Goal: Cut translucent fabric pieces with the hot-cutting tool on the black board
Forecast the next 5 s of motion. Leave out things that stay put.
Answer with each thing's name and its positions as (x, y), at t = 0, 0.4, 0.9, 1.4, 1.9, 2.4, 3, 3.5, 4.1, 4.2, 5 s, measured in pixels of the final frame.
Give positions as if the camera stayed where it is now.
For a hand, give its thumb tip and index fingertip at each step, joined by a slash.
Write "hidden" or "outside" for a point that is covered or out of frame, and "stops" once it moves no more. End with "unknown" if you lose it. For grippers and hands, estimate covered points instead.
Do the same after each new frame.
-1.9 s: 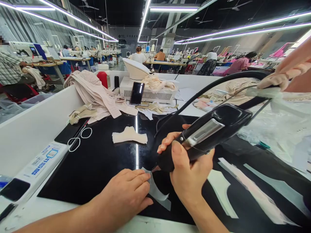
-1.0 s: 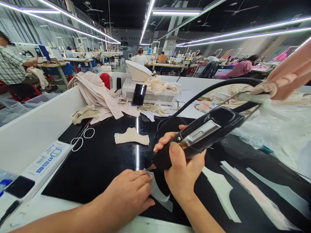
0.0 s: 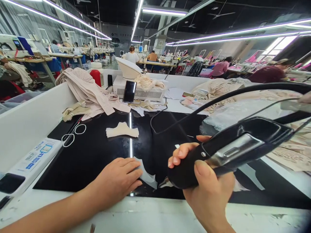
black hot-cutting tool: (231, 150) (217, 139) (219, 140) (218, 151) (221, 153) (222, 152) (222, 151) (221, 155) (179, 131) (167, 127) (151, 124)
translucent curved fabric piece: (141, 172) (143, 173) (141, 171) (141, 171) (137, 168) (137, 168) (138, 169) (137, 169) (135, 168) (135, 168) (129, 166)
left hand: (142, 180)/(143, 174) (148, 182)/(149, 178) (146, 184)/(147, 180) (146, 183)/(147, 179) (150, 188)/(152, 182) (148, 190)/(151, 185) (149, 191)/(153, 187) (148, 190)/(152, 186) (116, 171)/(120, 166) (116, 170)/(119, 167) (118, 168)/(120, 164)
right hand: (194, 155)/(199, 140) (187, 140)/(197, 130) (187, 141)/(195, 131) (187, 153)/(194, 140) (188, 155)/(195, 141) (189, 153)/(197, 140) (188, 153)/(197, 141) (186, 157)/(195, 146) (152, 136)/(161, 125) (142, 133)/(153, 122) (128, 129)/(139, 122)

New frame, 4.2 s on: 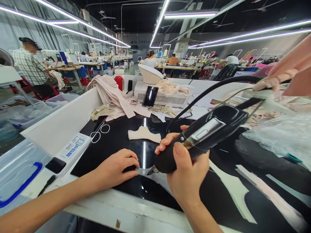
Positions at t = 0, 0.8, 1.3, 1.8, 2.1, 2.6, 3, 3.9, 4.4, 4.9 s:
black hot-cutting tool: (201, 136) (182, 132) (182, 134) (210, 140) (229, 150) (218, 141) (206, 132) (204, 134) (205, 142) (203, 147)
translucent curved fabric piece: (155, 175) (149, 172) (146, 172) (155, 173) (155, 175) (155, 178) (156, 176) (155, 177) (153, 178) (150, 178)
left hand: (136, 173)/(139, 170) (137, 171)/(140, 167) (132, 160)/(139, 162) (130, 166)/(142, 170) (134, 176)/(143, 184) (145, 194)/(154, 170) (146, 193)/(156, 165) (147, 196)/(156, 168) stops
right hand: (173, 139)/(183, 130) (156, 134)/(166, 128) (156, 137)/(166, 129) (177, 142)/(186, 133) (192, 148)/(203, 140) (186, 141)/(196, 133) (177, 135)/(187, 127) (174, 136)/(184, 129) (175, 143)/(183, 135) (172, 152)/(178, 140)

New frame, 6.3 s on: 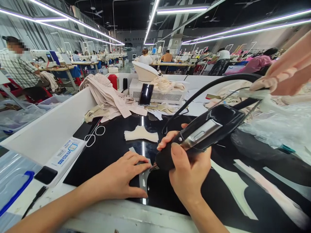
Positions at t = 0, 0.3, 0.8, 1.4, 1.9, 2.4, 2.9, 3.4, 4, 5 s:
black hot-cutting tool: (201, 135) (206, 136) (205, 136) (220, 146) (224, 153) (241, 139) (227, 145) (231, 150) (233, 141) (233, 152)
translucent curved fabric piece: (144, 172) (144, 172) (144, 172) (145, 172) (145, 173) (151, 179) (152, 182) (153, 181) (155, 175) (155, 178)
right hand: (171, 141)/(182, 131) (171, 143)/(186, 130) (173, 142)/(184, 131) (175, 152)/(185, 137) (177, 158)/(186, 141) (198, 142)/(215, 133) (181, 154)/(191, 138) (182, 156)/(194, 140) (186, 146)/(201, 134) (185, 160)/(194, 144)

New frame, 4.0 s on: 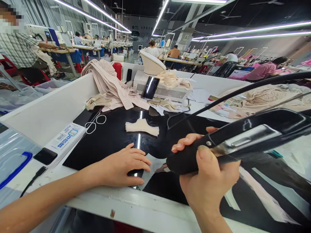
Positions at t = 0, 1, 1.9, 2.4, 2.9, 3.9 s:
black hot-cutting tool: (236, 140) (235, 150) (236, 143) (246, 142) (244, 127) outside
translucent curved fabric piece: (153, 166) (152, 168) (153, 170) (154, 170) (147, 167) (145, 144)
left hand: (141, 184)/(152, 175) (141, 184)/(150, 178) (146, 188)/(157, 177) (146, 185)/(157, 177) (140, 161)/(142, 161) (142, 141)/(139, 143)
right hand: (193, 140)/(208, 130) (192, 152)/(201, 138) (199, 143)/(214, 132) (208, 139)/(226, 132) (232, 143)/(240, 130) (153, 141)/(152, 146)

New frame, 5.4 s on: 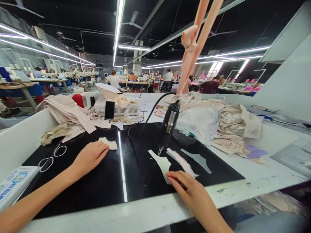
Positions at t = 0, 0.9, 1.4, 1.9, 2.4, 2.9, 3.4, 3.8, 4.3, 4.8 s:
translucent curved fabric piece: (163, 164) (163, 164) (163, 167) (164, 165) (182, 132) (159, 189) (130, 185) (118, 183) (115, 180) (115, 184)
left hand: (107, 149)/(109, 151) (159, 186)/(162, 179) (159, 189)/(161, 183) (161, 190)/(163, 182) (161, 188)/(163, 185) (156, 171)/(156, 178) (130, 175)/(125, 178) (116, 174)/(112, 174) (115, 170)/(113, 172) (112, 165)/(111, 165)
right hand: (168, 176)/(164, 177) (169, 176)/(163, 180) (173, 175)/(167, 180) (171, 162)/(170, 167) (200, 135)/(192, 137) (176, 174)/(165, 181) (144, 180)/(143, 176) (134, 182)/(134, 176) (132, 183)/(126, 178) (180, 170)/(176, 168)

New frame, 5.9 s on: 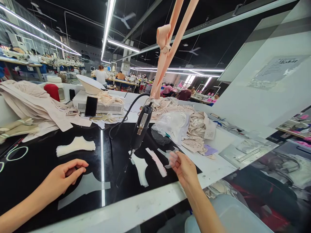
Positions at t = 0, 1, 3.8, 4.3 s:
narrow translucent fabric strip: hidden (96, 181) (94, 188) (95, 187)
left hand: (88, 167)/(87, 167) (100, 178)/(94, 188) (76, 179)/(68, 181) (75, 180)/(68, 185)

